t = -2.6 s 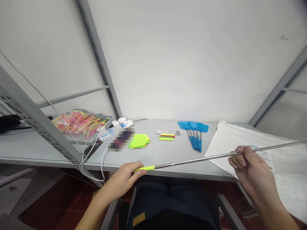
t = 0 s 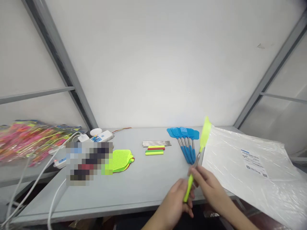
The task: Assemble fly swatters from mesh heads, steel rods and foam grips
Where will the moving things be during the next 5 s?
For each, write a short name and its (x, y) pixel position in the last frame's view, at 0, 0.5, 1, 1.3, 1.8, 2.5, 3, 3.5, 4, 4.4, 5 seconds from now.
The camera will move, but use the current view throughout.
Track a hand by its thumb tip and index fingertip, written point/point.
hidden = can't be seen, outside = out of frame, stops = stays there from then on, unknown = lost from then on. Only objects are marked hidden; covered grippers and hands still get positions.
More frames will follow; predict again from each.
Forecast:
yellow fly swatter with telescopic handle: (198, 158) (186, 138) (184, 140) stops
telescopic steel rod: (156, 142) (156, 142) (156, 142) (156, 142) (156, 142) (165, 135) (167, 147) (169, 164) (142, 169) (131, 175) (81, 184)
yellow foam grip: (154, 153) (154, 153) (154, 153) (154, 153) (154, 153) (158, 158) (160, 163) (155, 171) (129, 178) (122, 181) (112, 189)
left hand: (187, 178)/(193, 190) (139, 160)/(142, 165) (141, 165)/(143, 169) (144, 169)/(148, 171) (146, 172)/(150, 172) (156, 163)/(154, 160) (156, 167)/(159, 167) (151, 174)/(154, 174) (124, 180)/(127, 185) (115, 185)/(111, 195) (72, 192)/(73, 209)
right hand: (192, 169)/(192, 180) (185, 139)/(191, 144) (177, 137)/(183, 143) (155, 139)/(159, 142) (156, 141)/(159, 143) (166, 137)/(170, 137) unknown

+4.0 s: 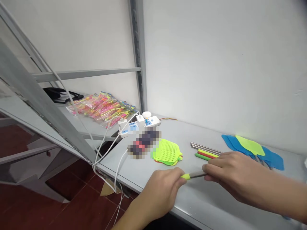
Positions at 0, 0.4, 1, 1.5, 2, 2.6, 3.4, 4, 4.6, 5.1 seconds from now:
telescopic steel rod: (201, 175) (183, 173) (138, 158) (165, 150) (236, 171) (248, 194) (248, 196) (237, 190) outside outside
yellow foam grip: (184, 177) (174, 175) (164, 178) (156, 182) hidden hidden hidden hidden outside hidden
yellow mesh swatter head: (166, 151) (166, 151) (167, 152) (187, 131) (285, 148) (296, 174) (299, 177) (286, 175) outside hidden
left hand: (183, 180)/(183, 186) (170, 177)/(166, 186) (136, 166)/(135, 181) (161, 160)/(162, 179) (231, 178)/(238, 193) (236, 199)/(240, 217) (237, 199)/(241, 219) (236, 205)/(223, 213) outside outside
right hand: (209, 174)/(216, 183) (185, 173)/(192, 180) (168, 154)/(172, 144) (190, 129)/(190, 134) (286, 153)/(277, 171) (298, 178)/(282, 169) (296, 181)/(279, 173) (278, 178)/(272, 187) outside unknown

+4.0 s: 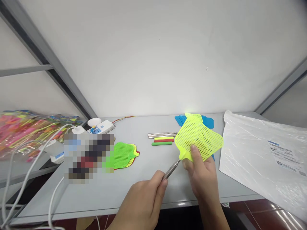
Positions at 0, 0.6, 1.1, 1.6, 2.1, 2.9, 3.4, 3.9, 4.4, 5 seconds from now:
telescopic steel rod: (172, 169) (202, 191) outside (279, 225) outside outside outside outside (262, 214) (226, 209)
yellow mesh swatter head: (198, 141) (242, 137) outside hidden hidden hidden hidden hidden hidden outside
left hand: (170, 183)/(164, 195) (187, 209)/outside outside outside outside outside outside outside (90, 194)/(96, 192) (173, 219)/(178, 218)
right hand: (192, 146)/(192, 154) (229, 153)/(237, 176) (285, 184)/(264, 187) (282, 204)/(261, 209) (279, 219)/(256, 225) outside outside/(286, 216) outside outside (278, 190)/(230, 171)

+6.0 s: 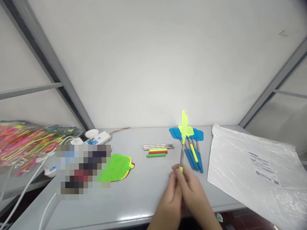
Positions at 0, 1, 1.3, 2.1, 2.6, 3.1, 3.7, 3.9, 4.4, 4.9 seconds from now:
telescopic steel rod: (182, 157) (196, 142) stops
yellow foam grip: (181, 171) (198, 155) stops
yellow mesh swatter head: (184, 126) (192, 129) stops
telescopic steel rod: (158, 145) (158, 145) (158, 145) (158, 138) (195, 141) (187, 160) (182, 162) (174, 168) (148, 183) (117, 194)
green foam grip: (156, 155) (156, 155) (156, 155) (157, 164) (160, 166) (161, 172) (157, 180) (153, 187) (130, 199) (103, 211)
left hand: (181, 182)/(184, 174) (156, 159)/(160, 162) (155, 161)/(160, 164) (153, 167)/(154, 163) (155, 167)/(157, 177) (160, 171)/(159, 182) (158, 181)/(158, 185) (152, 189)/(152, 195) (124, 204)/(125, 213) (103, 210)/(107, 216)
right hand: (178, 169)/(174, 167) (194, 142)/(196, 144) (169, 138)/(169, 140) (157, 137)/(158, 139) (190, 148)/(188, 146) (185, 157)/(182, 161) (181, 158)/(179, 163) (163, 172)/(161, 177) (145, 174)/(149, 184) (113, 188)/(115, 190)

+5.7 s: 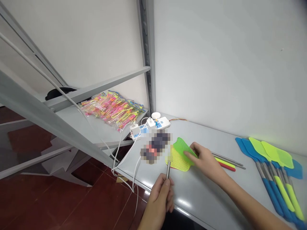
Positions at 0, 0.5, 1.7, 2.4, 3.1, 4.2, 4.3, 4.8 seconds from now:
telescopic steel rod: (168, 171) (226, 182) (262, 198) (261, 197) (296, 201) outside outside outside
green mesh swatter head: (184, 151) (265, 155) (302, 171) (291, 171) outside hidden hidden hidden
left hand: (169, 179)/(172, 187) (221, 191)/(221, 204) (251, 204)/(253, 223) (267, 203)/(261, 217) (278, 214)/(266, 229) (249, 209)/(235, 218) (241, 203)/(227, 211) (227, 191)/(215, 196)
right hand: (187, 151)/(191, 154) (274, 163)/(259, 154) outside/(294, 169) (289, 178)/(284, 189) outside outside outside outside

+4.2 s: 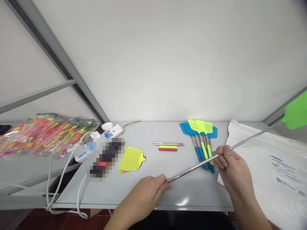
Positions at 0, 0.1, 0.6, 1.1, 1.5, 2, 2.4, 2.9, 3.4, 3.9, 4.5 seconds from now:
telescopic steel rod: (216, 156) (217, 154) (226, 151) (223, 153) (221, 153) (214, 148) (203, 153) (180, 167) (172, 168) (166, 171) (194, 146)
green foam grip: hidden hidden (130, 182) (136, 175) (136, 173) (157, 175) (148, 178) (150, 182) (138, 191) (167, 187) (202, 181)
green mesh swatter head: (297, 112) (303, 110) outside (306, 121) (297, 118) (286, 114) (271, 119) (225, 145) (214, 139) (194, 149) (189, 122)
left hand: (169, 182)/(162, 194) (165, 180)/(158, 192) (160, 175)/(152, 183) (143, 177)/(138, 185) (139, 173)/(134, 180) (162, 176)/(155, 186) (153, 179)/(146, 189) (155, 180)/(153, 189) (150, 183)/(150, 195) (158, 177)/(158, 190) (193, 173)/(200, 170)
right hand: (222, 147)/(215, 155) (229, 144)/(221, 151) (221, 148)/(213, 154) (229, 145)/(222, 150) (225, 145)/(217, 151) (184, 157)/(175, 164) (229, 137)/(214, 134) (184, 157)/(174, 152) (207, 145)/(198, 139) (189, 154)/(191, 141) (195, 156)/(194, 162)

